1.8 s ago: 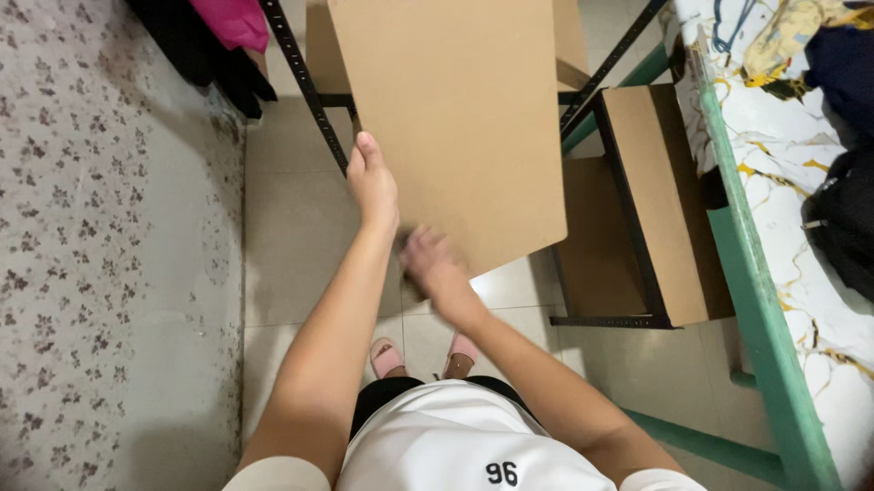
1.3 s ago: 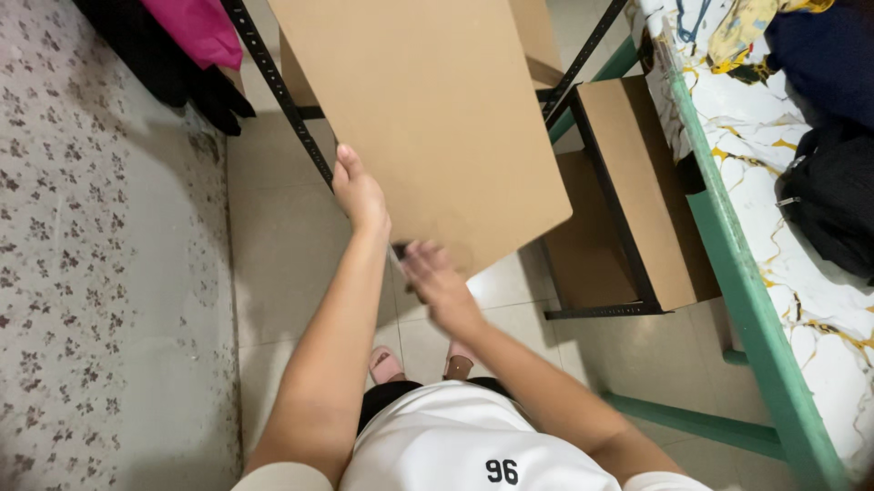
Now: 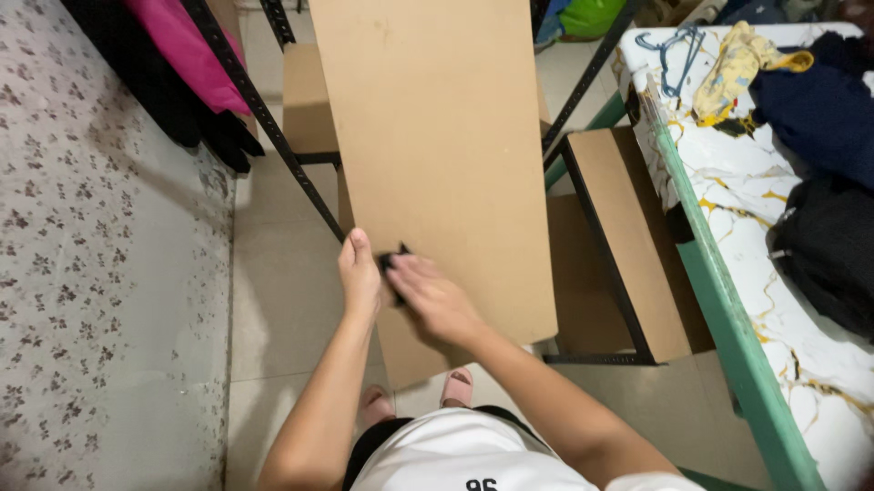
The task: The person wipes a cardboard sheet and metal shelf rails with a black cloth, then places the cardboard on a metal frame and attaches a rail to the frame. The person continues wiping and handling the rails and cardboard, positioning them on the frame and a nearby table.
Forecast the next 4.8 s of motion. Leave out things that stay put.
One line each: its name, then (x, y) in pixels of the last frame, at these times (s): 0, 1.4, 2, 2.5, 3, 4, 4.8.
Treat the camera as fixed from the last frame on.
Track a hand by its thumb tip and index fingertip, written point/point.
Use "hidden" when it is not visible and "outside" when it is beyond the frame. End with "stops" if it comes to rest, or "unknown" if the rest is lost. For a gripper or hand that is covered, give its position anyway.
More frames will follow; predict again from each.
brown cardboard sheet: (440, 150) (338, 325) (173, 433) (113, 416) (53, 413) outside outside
black cloth: (393, 270) (327, 227) (248, 292) (250, 392) (207, 391) (273, 281) outside
left hand: (357, 232)/(376, 237) (291, 283)/(284, 270) (215, 384)/(215, 377) (178, 421)/(171, 416) (113, 434)/(105, 429) (230, 309)/(234, 297) (207, 23)/outside
right hand: (417, 286)/(404, 259) (336, 233)/(327, 231) (229, 283)/(235, 277) (232, 382)/(226, 372) (192, 375)/(186, 374) (270, 280)/(277, 260) outside

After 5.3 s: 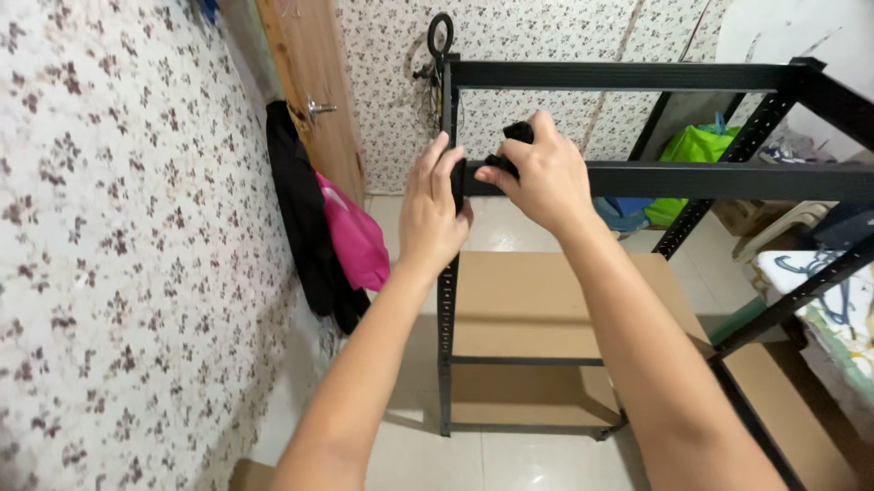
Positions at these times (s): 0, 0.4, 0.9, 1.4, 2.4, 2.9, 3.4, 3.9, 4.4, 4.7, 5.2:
black cloth: (511, 147) (509, 148) (512, 153) (525, 153) (526, 213) (528, 214) (589, 222) (623, 238) (729, 249) (803, 243) (776, 215)
black metal shelf rail: (662, 180) (662, 180) (662, 180) (662, 180) (669, 184) (657, 183) (689, 177) (756, 170) (662, 177) (694, 176) (737, 165)
left hand: (463, 201)/(456, 148) (459, 205)/(425, 148) (475, 204)/(436, 153) (465, 183)/(463, 124) (440, 174)/(464, 191) (452, 184)/(474, 201) (537, 156)/(528, 139) (554, 161)/(549, 151) (739, 196)/(734, 146) outside/(857, 158) outside/(869, 153)
right hand: (477, 176)/(506, 160) (474, 176)/(508, 161) (491, 203)/(484, 146) (507, 200)/(492, 149) (556, 192)/(542, 178) (563, 195)/(542, 179) (591, 198)/(617, 192) (645, 202)/(631, 205) (745, 224)/(735, 218) (808, 222)/(800, 224) (855, 138)/(823, 126)

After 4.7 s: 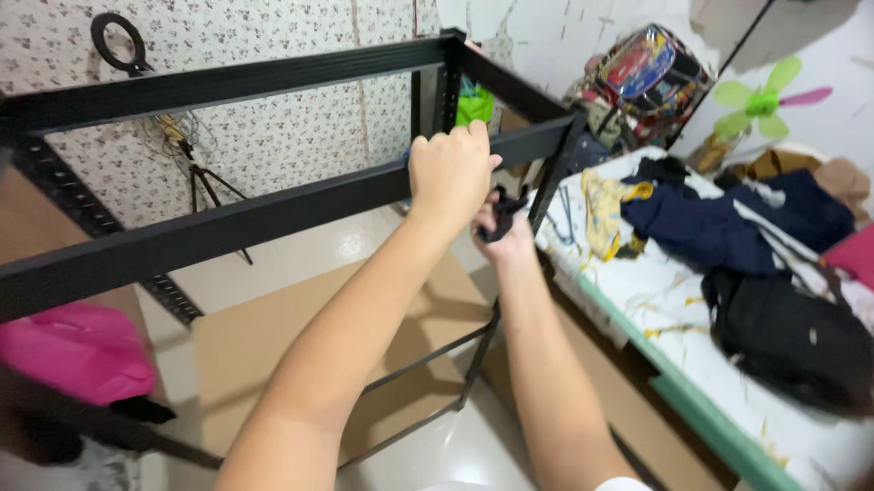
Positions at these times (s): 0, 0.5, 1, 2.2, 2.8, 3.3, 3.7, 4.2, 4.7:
black cloth: (503, 214) (478, 192) (469, 192) (400, 347) (393, 445) (433, 450) (420, 472) (403, 388) outside
black metal shelf rail: (355, 191) (393, 168) (453, 143) (368, 420) outside outside (413, 485) (402, 471) outside
left hand: (497, 162)/(472, 147) (516, 151)/(481, 140) (531, 82)/(489, 74) (375, 392)/(357, 363) (367, 440)/(398, 421) (386, 448)/(411, 436) (384, 434)/(407, 425) (371, 449)/(388, 440) outside
right hand: (502, 193)/(494, 199) (511, 110)/(485, 103) (476, 154)/(454, 164) (391, 348)/(397, 348) (413, 457)/(407, 463) (448, 448)/(437, 454) (427, 478)/(423, 482) (403, 409)/(425, 401) outside

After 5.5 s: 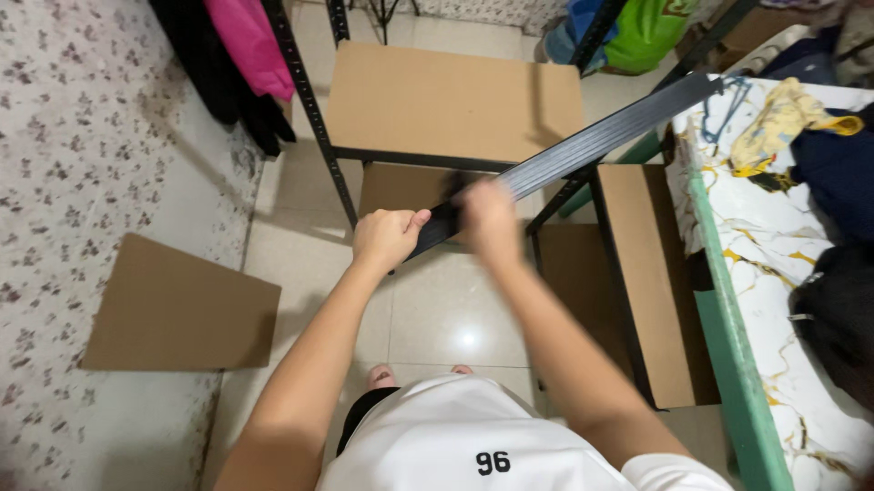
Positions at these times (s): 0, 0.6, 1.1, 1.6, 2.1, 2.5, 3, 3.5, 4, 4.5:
black cloth: (457, 198) (498, 210) (494, 213) (519, 196) (529, 187) (476, 220) (475, 206) (470, 215) (494, 193) (504, 207)
black metal shelf rail: (526, 175) (531, 207) (501, 208) (501, 200) (498, 197) (514, 192) (500, 202) (459, 226) (446, 222) (439, 227)
left hand: (424, 215)/(408, 231) (411, 243)/(402, 248) (430, 222)/(421, 230) (430, 216)/(419, 223) (425, 213)/(417, 220) (429, 214)/(420, 219) (423, 216)/(414, 224) (434, 223)/(434, 217) (443, 213)/(439, 212) (438, 217)/(435, 213)
right hand: (474, 204)/(470, 196) (513, 205)/(498, 193) (513, 208)/(508, 200) (525, 199)/(523, 191) (520, 208)/(526, 198) (491, 230)/(486, 223) (488, 219)/(477, 206) (493, 208)/(481, 191) (505, 205)/(510, 200) (502, 218)/(507, 218)

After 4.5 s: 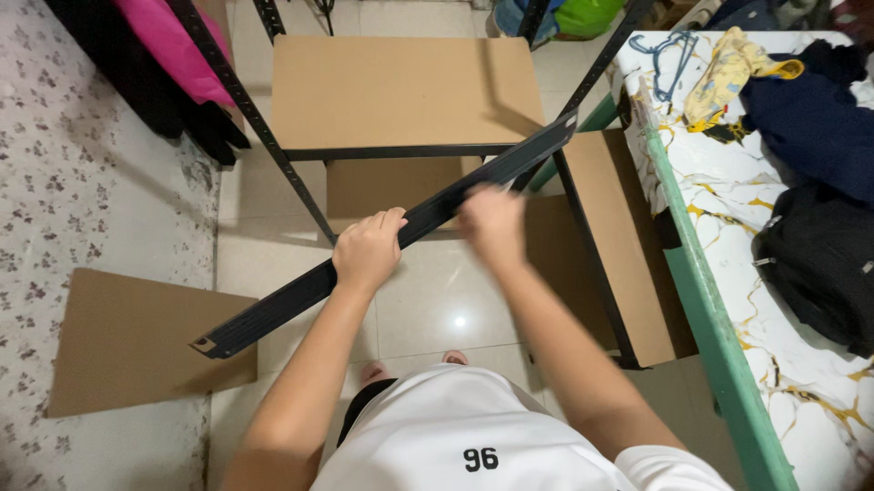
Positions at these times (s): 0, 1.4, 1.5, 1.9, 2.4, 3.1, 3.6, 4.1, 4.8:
black cloth: (470, 200) (555, 123) (540, 135) (446, 194) (409, 217) (489, 185) (520, 171) (541, 115) (600, 84)
black metal shelf rail: (403, 229) (394, 232) (393, 235) (391, 227) (400, 217) (432, 216) (384, 218) (411, 225) (430, 215)
left hand: (401, 219)/(397, 215) (391, 218)/(391, 218) (394, 216)/(392, 214) (395, 217)/(395, 211) (389, 216)/(393, 202) (414, 230)/(423, 206) (400, 228)/(383, 193) (415, 239)/(406, 207) (426, 238)/(401, 217)
right hand: (469, 212)/(473, 211) (555, 134)/(556, 132) (535, 156)/(534, 154) (463, 207)/(460, 205) (416, 232)/(414, 230) (499, 154)/(504, 154) (508, 164)/(507, 158) (523, 131)/(548, 88) (589, 100)/(632, 68)

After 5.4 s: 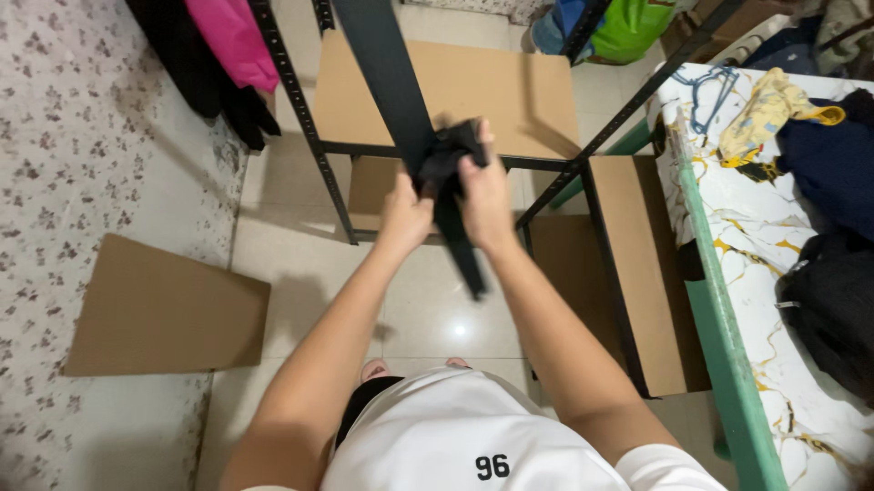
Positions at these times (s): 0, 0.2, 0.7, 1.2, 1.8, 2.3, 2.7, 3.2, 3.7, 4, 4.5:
black cloth: (451, 154) (403, 170) (405, 205) (548, 238) (425, 227) (363, 184) (288, 278) (237, 346) (179, 367) (167, 360) (181, 349)
black metal shelf rail: (426, 157) (393, 152) (361, 185) (371, 189) (381, 196) (374, 259) (280, 305) (164, 374) (130, 381) (120, 371) (141, 359)
left hand: (428, 190)/(415, 164) (416, 180)/(406, 153) (369, 192)/(367, 176) (371, 193)/(370, 182) (401, 221)/(409, 223) (382, 273)/(374, 250) (270, 278)/(238, 263) (132, 364)/(137, 361) (96, 386)/(102, 384) (89, 376)/(92, 375) (131, 356)/(120, 376)
right hand: (469, 159)/(488, 114) (417, 184)/(417, 143) (422, 216)/(431, 180) (512, 233)/(550, 227) (432, 247)/(438, 215) (362, 178)/(357, 154) (272, 276)/(281, 264) (218, 345)/(227, 333) (162, 366)/(174, 356) (151, 358)/(165, 351) (164, 344)/(181, 337)

